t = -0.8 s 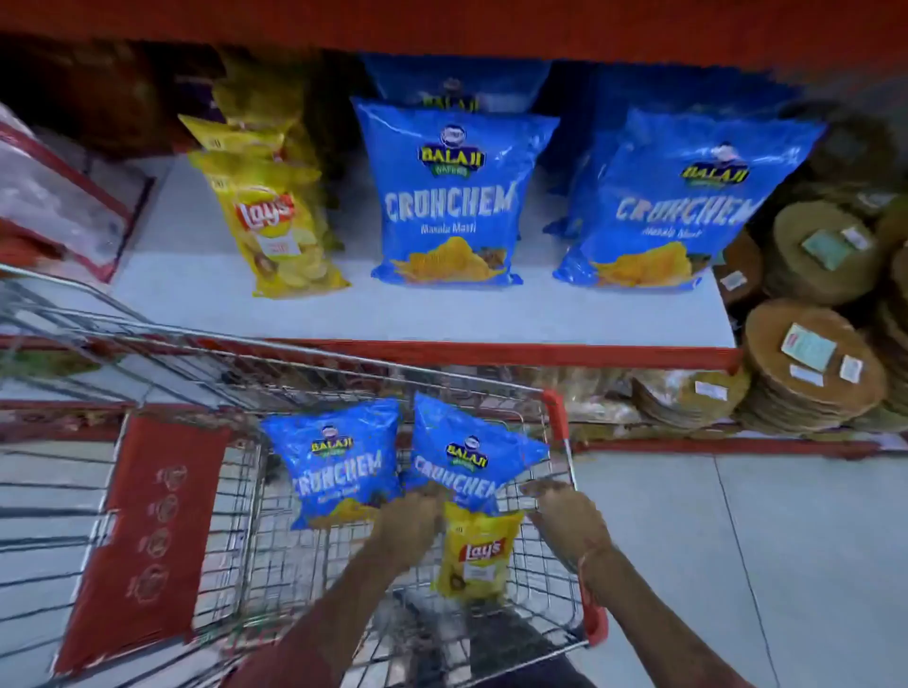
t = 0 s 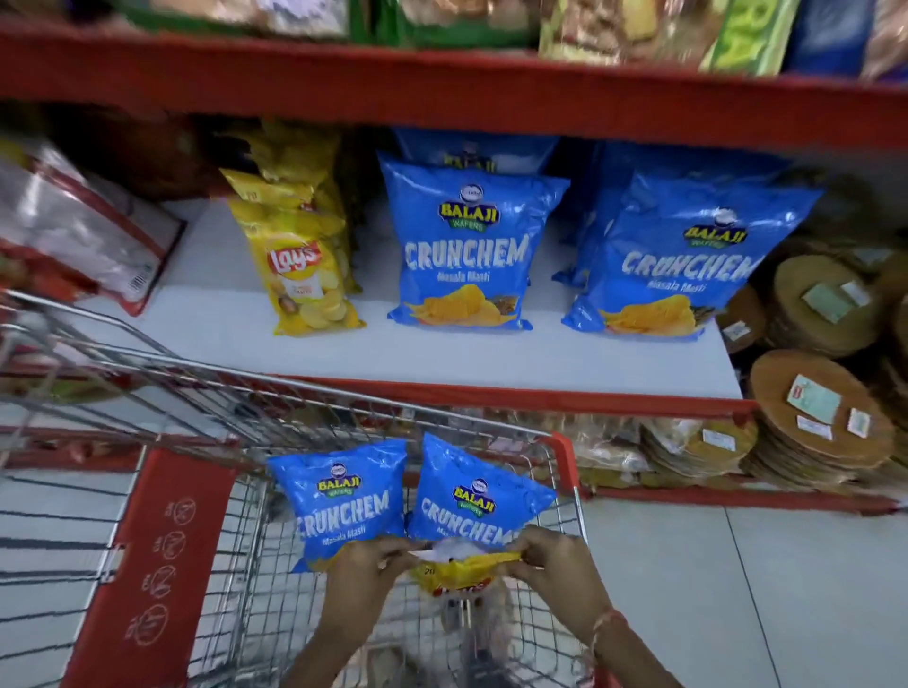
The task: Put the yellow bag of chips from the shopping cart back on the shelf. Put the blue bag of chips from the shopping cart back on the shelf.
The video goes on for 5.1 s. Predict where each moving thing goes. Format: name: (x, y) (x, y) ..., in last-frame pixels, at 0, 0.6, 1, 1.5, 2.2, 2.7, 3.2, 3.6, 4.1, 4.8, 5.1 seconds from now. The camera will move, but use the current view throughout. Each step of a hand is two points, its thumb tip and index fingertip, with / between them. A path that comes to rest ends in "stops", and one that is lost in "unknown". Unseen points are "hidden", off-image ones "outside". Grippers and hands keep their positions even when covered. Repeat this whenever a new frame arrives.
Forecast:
yellow Lay's chips bag: (461, 570) (336, 345) (328, 316) (327, 320) (327, 313) stops
blue Balaji Crunchem chips bag: (474, 504) (474, 504) (474, 504) (474, 504) (467, 495) (461, 526) (465, 480) (512, 315) (502, 317) (516, 318) (516, 318)
left hand: (420, 561)/(436, 554) (274, 302)/(274, 294) (272, 274)/(270, 269) (278, 294)/(271, 273) (424, 455)/(434, 424) (401, 498)/(409, 478) (368, 426)/(377, 409) (395, 240)/(397, 226) (434, 283)/(423, 229) (301, 474)/(304, 439) (283, 467)/(291, 461)
right hand: (498, 575)/(508, 567) (402, 313)/(406, 306) (370, 277)/(379, 271) (353, 322)/(361, 306) (516, 474)/(521, 442) (521, 512)/(517, 511) (560, 443)/(553, 431) (633, 249)/(635, 233) (552, 289)/(563, 253) (409, 480)/(392, 442) (404, 454)/(390, 435)

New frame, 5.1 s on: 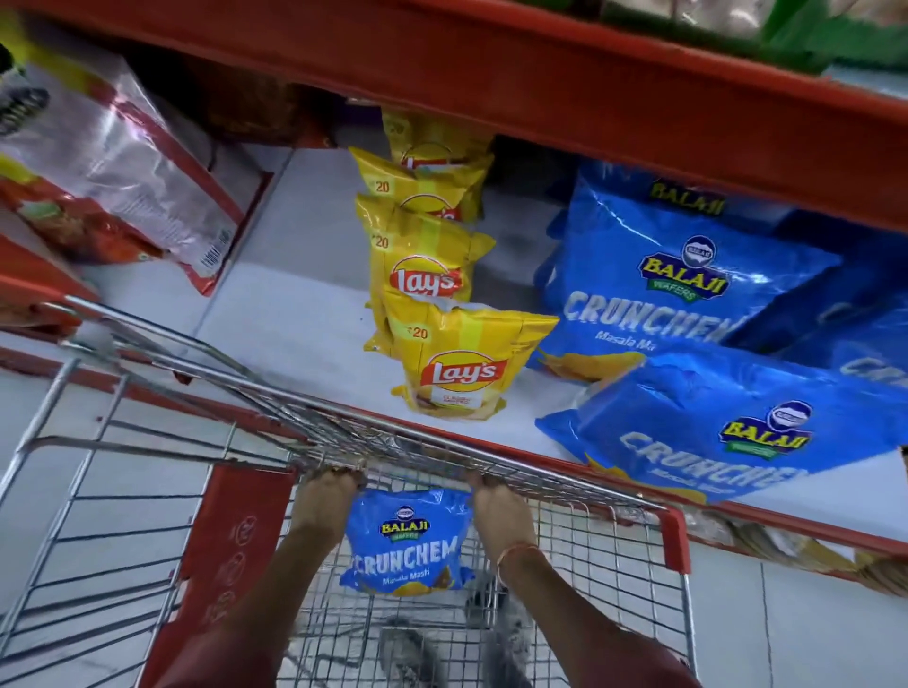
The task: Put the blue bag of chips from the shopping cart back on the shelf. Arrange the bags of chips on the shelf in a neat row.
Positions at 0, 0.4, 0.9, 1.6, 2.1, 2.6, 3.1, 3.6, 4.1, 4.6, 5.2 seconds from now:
yellow Lay's chips bag: (461, 363) (461, 363) (461, 363) (461, 363) (461, 363) (461, 363) (461, 363) (409, 366) (402, 357) stops
blue Balaji Crunchem chips bag: (717, 430) (717, 430) (717, 430) (717, 430) (717, 430) (717, 430) (717, 430) (717, 430) (736, 454) (669, 439) (736, 478)
blue Balaji Crunchem chips bag: (407, 542) (416, 574) outside outside outside outside stops
left hand: (349, 488)/(356, 479) (337, 579)/(356, 563) (543, 639)/(542, 635) outside outside (772, 413)/(735, 313) (365, 317)/(368, 298) (381, 310)/(351, 255) (686, 377)/(656, 326) (551, 335)/(574, 323) outside/(899, 309)
right hand: (489, 505)/(473, 476) (511, 557)/(493, 550) (813, 678)/(812, 678) outside outside outside (566, 340)/(559, 361) (481, 326)/(512, 250) (894, 401)/outside (869, 374)/(846, 369) outside

